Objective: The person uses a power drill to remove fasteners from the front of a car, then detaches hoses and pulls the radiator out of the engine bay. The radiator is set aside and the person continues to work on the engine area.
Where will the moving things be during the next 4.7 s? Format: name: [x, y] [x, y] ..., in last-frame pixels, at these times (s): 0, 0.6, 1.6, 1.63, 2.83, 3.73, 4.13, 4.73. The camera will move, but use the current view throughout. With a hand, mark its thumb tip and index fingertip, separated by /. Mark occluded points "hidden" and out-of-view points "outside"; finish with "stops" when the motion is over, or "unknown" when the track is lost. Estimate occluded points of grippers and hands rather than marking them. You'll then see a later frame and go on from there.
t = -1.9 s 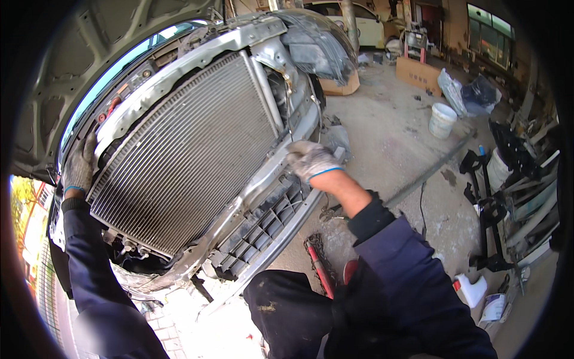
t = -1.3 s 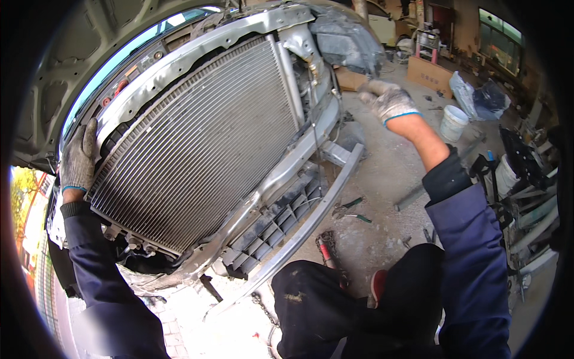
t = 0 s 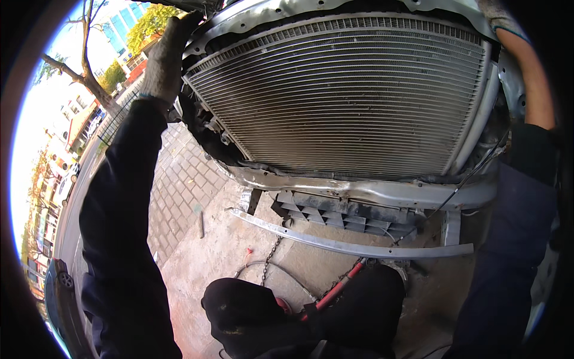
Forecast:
left hand: [185, 29]/[202, 21] [265, 285]/[262, 269] [239, 354]/[247, 326] [251, 347]/[260, 320] [255, 279]/[244, 275] stops

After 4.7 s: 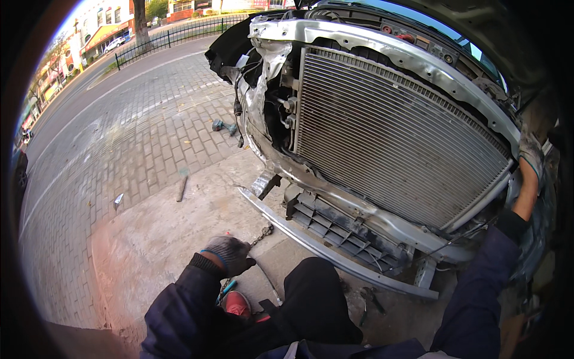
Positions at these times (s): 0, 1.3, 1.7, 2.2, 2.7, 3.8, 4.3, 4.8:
right hand: [525, 127]/[528, 126] [526, 130]/[526, 121] [527, 135]/[524, 116] [525, 130]/[524, 114] [523, 129]/[525, 118] [525, 125]/[529, 117] stops

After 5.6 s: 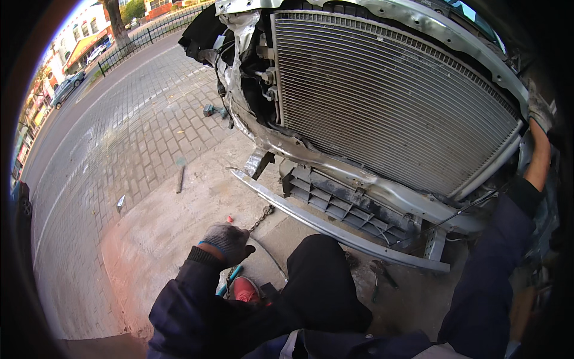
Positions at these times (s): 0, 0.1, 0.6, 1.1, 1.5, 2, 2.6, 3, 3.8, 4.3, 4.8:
left hand: [252, 249]/[238, 242] [251, 250]/[237, 242] [248, 250]/[238, 239] [247, 250]/[236, 240] [249, 248]/[239, 238] [278, 150]/[279, 122] outside outside outside/[335, 1] [355, 21]/[350, 13] [350, 25]/[348, 17]
right hand: [530, 92]/[533, 88] [529, 85]/[532, 82] [527, 86]/[528, 78] [527, 90]/[525, 77] [523, 82]/[525, 78] [524, 91]/[523, 77] [532, 92]/[534, 103] [530, 98]/[532, 90] [513, 97]/[514, 100] [510, 111]/[511, 119] [508, 116]/[508, 124]

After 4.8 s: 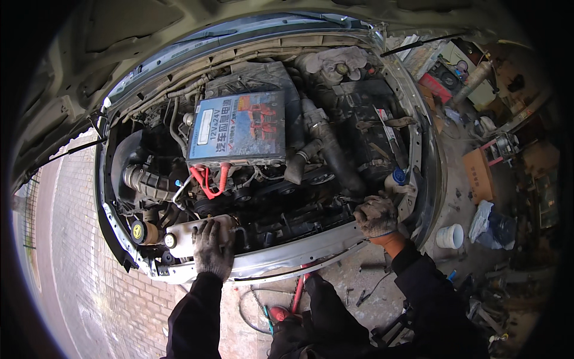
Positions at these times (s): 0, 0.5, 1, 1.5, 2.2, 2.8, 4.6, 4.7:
grey rubber radiator hose: [301, 160] [299, 163] [301, 164] [304, 163] [278, 204] [279, 210] [271, 218] [270, 218]
left hand: [229, 242]/[217, 223] [229, 246]/[215, 226] [229, 243]/[216, 226] [230, 241]/[217, 225] [230, 240]/[217, 224] [284, 219]/[273, 202] [274, 201]/[280, 194] [274, 201]/[278, 195]
right hand: [357, 212]/[360, 209] [313, 153]/[308, 146] [313, 157]/[310, 149] [319, 156]/[317, 147] [294, 194]/[296, 193] [290, 177]/[286, 185] [290, 171]/[284, 174] [290, 171]/[285, 175]

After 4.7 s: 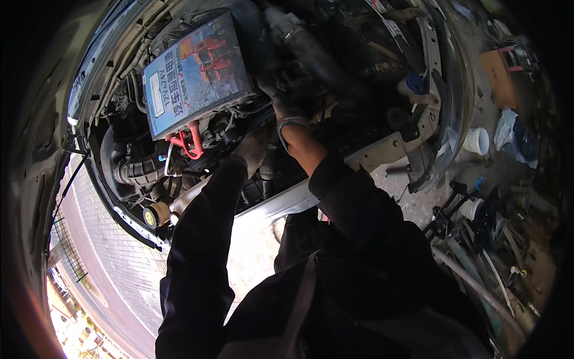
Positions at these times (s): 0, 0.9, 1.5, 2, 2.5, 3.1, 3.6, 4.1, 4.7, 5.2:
grey rubber radiator hose: [268, 154] [276, 141] [275, 163] [282, 144] [273, 150] [278, 149] [281, 148] [280, 150] [279, 150] [279, 154]
left hand: [267, 135]/[272, 125] [287, 168]/[283, 158] [284, 162]/[288, 152] [286, 159]/[283, 151] [229, 185]/[212, 179] stops
right hand: [275, 97]/[273, 99] [280, 94]/[277, 102] [283, 93]/[279, 96] [285, 95]/[284, 102] [289, 142]/[262, 137] [279, 143]/[275, 142] [282, 143]/[279, 142] [282, 141]/[273, 145] [282, 143]/[270, 148] [279, 148]/[273, 150]

